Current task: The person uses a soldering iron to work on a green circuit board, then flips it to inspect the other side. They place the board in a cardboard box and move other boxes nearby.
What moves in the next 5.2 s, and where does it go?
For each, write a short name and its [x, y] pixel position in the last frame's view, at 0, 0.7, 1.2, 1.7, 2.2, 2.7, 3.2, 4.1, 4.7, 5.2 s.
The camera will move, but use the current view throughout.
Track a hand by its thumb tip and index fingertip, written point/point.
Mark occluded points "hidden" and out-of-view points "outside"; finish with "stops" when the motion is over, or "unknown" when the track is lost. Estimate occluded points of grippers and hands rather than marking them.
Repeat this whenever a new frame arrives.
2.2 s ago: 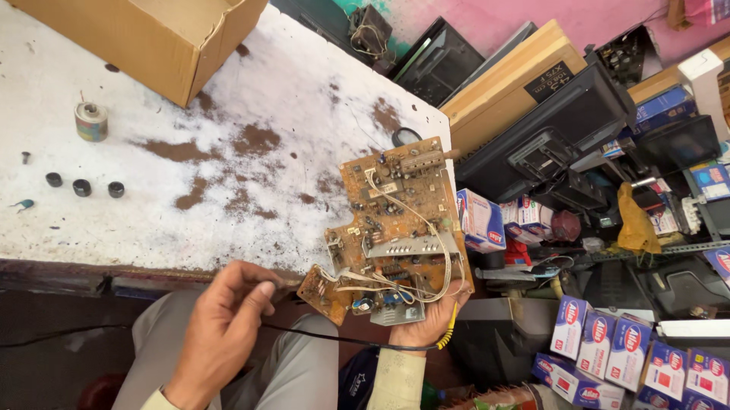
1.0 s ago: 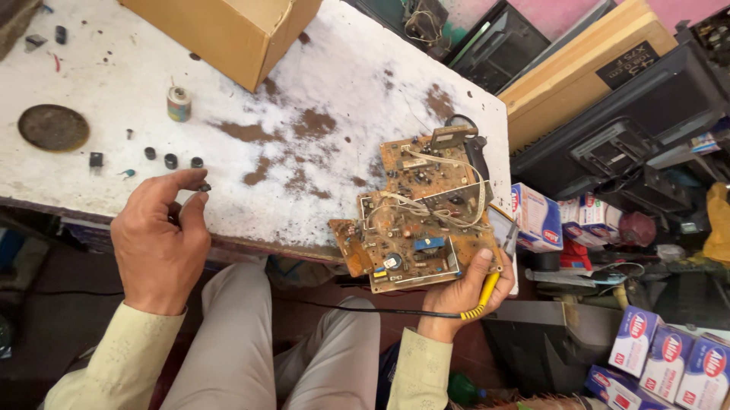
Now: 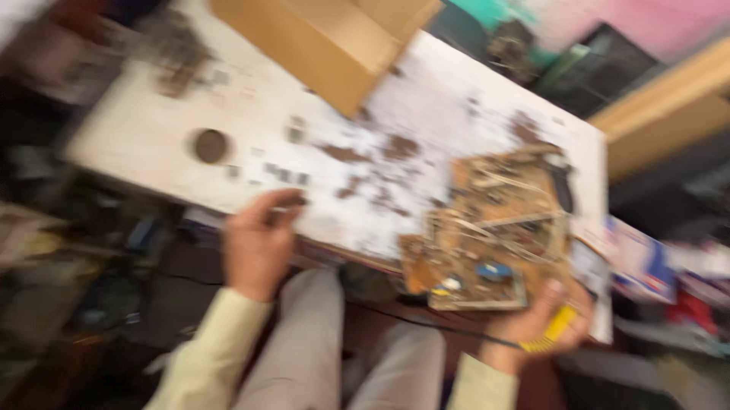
green and brown circuit board: [500, 231] [495, 239] [490, 239] [501, 232] [456, 204] [433, 214] [500, 238] [398, 248] [346, 277] [347, 276]
yellow soldering iron: [561, 321] [562, 322] [556, 324] [564, 327] [515, 311] [513, 326] [576, 361] [473, 368] [520, 408] [463, 394]
small dark capacitor: [301, 200] [285, 193] stops
left hand: [297, 209]/[295, 193] [275, 196]/[275, 195] [292, 206]/[290, 192] [440, 259]/[452, 247] [435, 276]/[446, 241] [419, 284]/[430, 261] [443, 276]/[456, 274] [393, 257]/[408, 265] [367, 248]/[381, 253] [359, 247]/[374, 253]
right hand: [555, 281]/[566, 279] [563, 289]/[570, 287] [557, 292]/[566, 288] [553, 294]/[577, 292] [479, 271]/[512, 275] [478, 280]/[508, 289] [567, 333]/[585, 337] [394, 366]/[451, 360] outside/[518, 388] [474, 402]/[467, 382]

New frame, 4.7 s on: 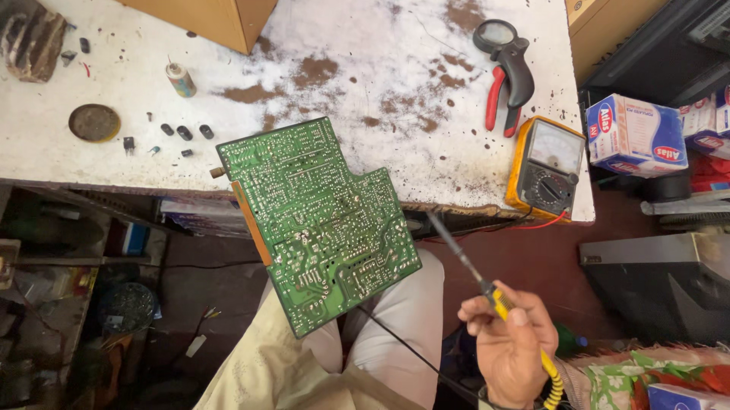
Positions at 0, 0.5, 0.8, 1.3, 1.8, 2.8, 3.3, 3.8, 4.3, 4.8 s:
yellow soldering iron: [502, 305] [449, 307] [448, 307] [444, 305] [440, 304] [447, 311] [443, 313] [440, 314] [442, 313] [491, 255]
left hand: [328, 191]/[346, 194] [321, 193]/[338, 195] [320, 194]/[338, 197] [319, 196]/[335, 198] [320, 196]/[337, 197] [325, 198]/[340, 199] [325, 198]/[339, 199] [324, 200]/[338, 201] [325, 198]/[337, 197] [318, 198]/[330, 198]
right hand: [517, 314]/[499, 287] [460, 311]/[451, 294] [459, 303]/[447, 294] [457, 293]/[436, 296] [451, 292]/[437, 306] [461, 300]/[441, 304] [458, 305]/[443, 308] [452, 304]/[437, 312] [454, 302]/[441, 311] [505, 250]/[489, 245]

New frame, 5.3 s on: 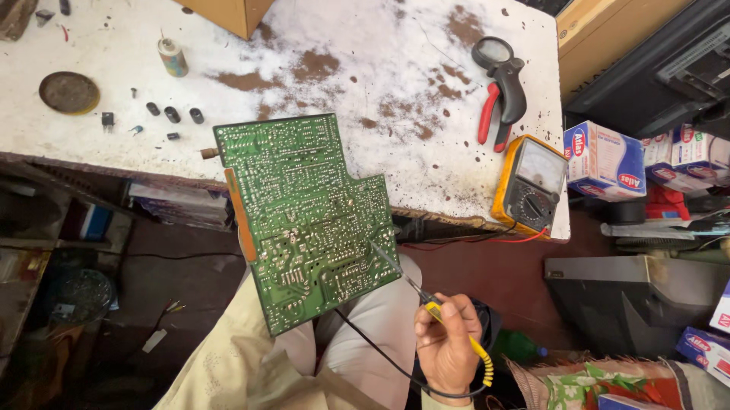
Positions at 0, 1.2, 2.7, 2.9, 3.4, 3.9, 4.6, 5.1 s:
green and brown circuit board: [306, 223] [308, 223] [305, 223] [310, 219] [420, 132] [429, 126] [448, 128] [443, 126]
yellow soldering iron: [438, 312] [417, 317] [460, 291] [472, 261] [477, 287] [520, 221] [537, 212] [534, 216]
small orange capacitor: hidden hidden hidden hidden hidden hidden [300, 207] [286, 202]
left hand: [312, 193]/[324, 194] [318, 197]/[328, 197] [316, 197]/[325, 197] [325, 196]/[334, 195] [384, 176]/[382, 176] [405, 179]/[412, 184] [300, 209]/[302, 196] [279, 194]/[292, 200]
right hand: [449, 306]/[440, 304] [427, 306]/[410, 318] [474, 282]/[458, 295] [495, 255]/[473, 246] [418, 273]/[467, 251] [507, 183]/[526, 185] [521, 178]/[537, 189] [518, 181]/[533, 192]

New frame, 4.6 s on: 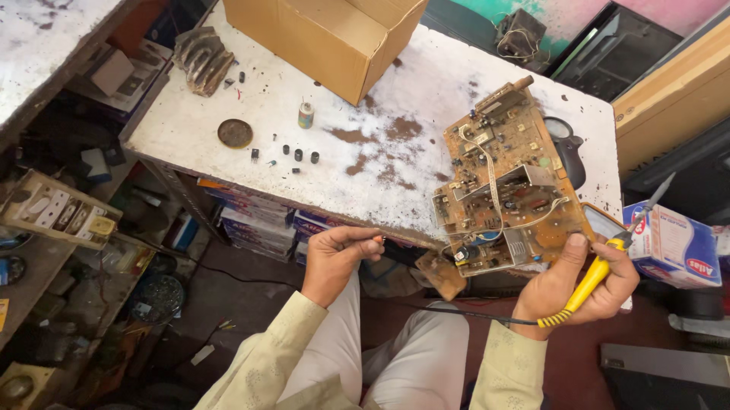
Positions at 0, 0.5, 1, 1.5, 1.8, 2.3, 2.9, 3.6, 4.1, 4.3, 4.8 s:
green and brown circuit board: [513, 188] [509, 186] [509, 186] [508, 189] [507, 188] [507, 197] [506, 194] [501, 192] [497, 179] [491, 177] [442, 171]
yellow soldering iron: [598, 271] [596, 274] [596, 275] [594, 276] [587, 279] [595, 286] [598, 286] [595, 281] [582, 297] [565, 295] [503, 292]
small orange capacitor: [379, 239] [368, 234] [365, 234] [335, 210] [317, 195] [283, 168] stops
left hand: [372, 243]/[375, 232] [357, 228]/[367, 234] [355, 233]/[363, 237] [315, 197]/[312, 193] [286, 173]/[279, 163] [413, 261]/[416, 241] [488, 268]/[473, 224] [506, 272]/[498, 231] [499, 261]/[502, 222] [481, 248]/[475, 213] [442, 228]/[441, 210]
right hand: [582, 238]/[598, 249] [579, 240]/[594, 252] [579, 242]/[592, 253] [576, 245]/[594, 250] [576, 238]/[591, 250] [582, 249]/[603, 257] [584, 256]/[602, 261] [580, 258]/[598, 261] [565, 260]/[584, 270] [543, 260]/[569, 271] [455, 263]/[492, 267]

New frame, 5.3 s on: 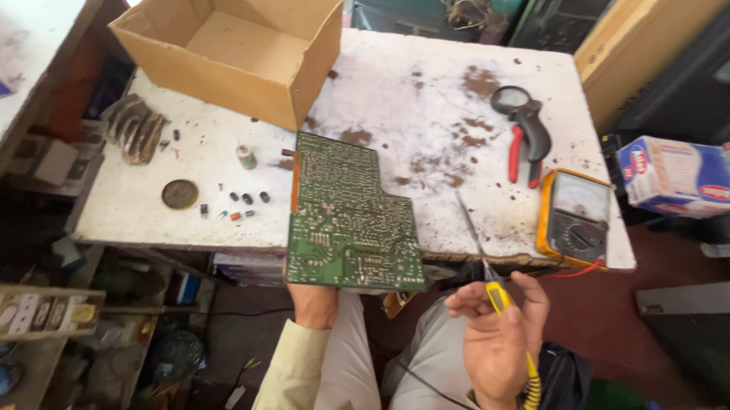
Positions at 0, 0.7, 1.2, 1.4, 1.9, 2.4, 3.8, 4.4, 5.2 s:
yellow soldering iron: [500, 300] [439, 314] [444, 313] [444, 312] [436, 315] [432, 318] [442, 321] [441, 319] [498, 313]
left hand: [336, 244]/[326, 225] [338, 256]/[331, 231] [338, 257]/[340, 238] [340, 258]/[341, 239] [347, 246]/[346, 226] [350, 245]/[349, 226] [357, 240]/[355, 224] [359, 243]/[357, 226] [348, 261]/[343, 247]
right hand: [515, 314]/[511, 281] [447, 309]/[434, 296] [456, 307]/[440, 299] [456, 306]/[439, 300] [447, 310]/[432, 307] [442, 315]/[427, 308] [452, 315]/[438, 313] [451, 314]/[437, 310] [509, 302]/[494, 304]

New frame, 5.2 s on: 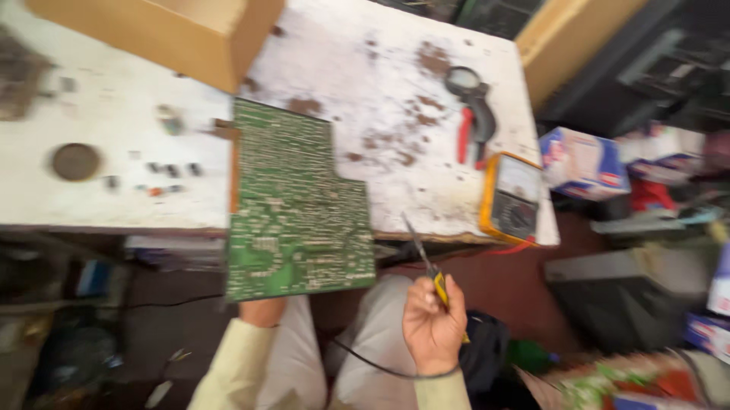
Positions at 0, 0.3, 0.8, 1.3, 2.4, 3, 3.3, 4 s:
green and brown circuit board: [294, 205] [289, 202] [408, 160] [426, 156] [424, 154] [429, 156] [435, 151] [454, 163]
yellow soldering iron: [441, 290] [477, 280] [463, 257] [487, 244] [495, 240] [498, 244] [496, 253] [532, 246]
tiny pinkish resistor: hidden hidden hidden hidden [239, 196] [238, 204] [230, 201] [209, 194]
left hand: [293, 243]/[287, 228] [287, 244]/[275, 223] [405, 200]/[407, 172] [360, 193]/[360, 164] [162, 192]/[245, 168] [233, 213]/[243, 169] [222, 204]/[226, 174] [283, 242]/[299, 218]
right hand: [452, 279]/[438, 282] [493, 276]/[474, 265] [428, 229]/[464, 211] [473, 210]/[486, 210] [484, 211]/[500, 206] [486, 213]/[504, 206] [494, 203]/[513, 204] [531, 210]/[537, 198]

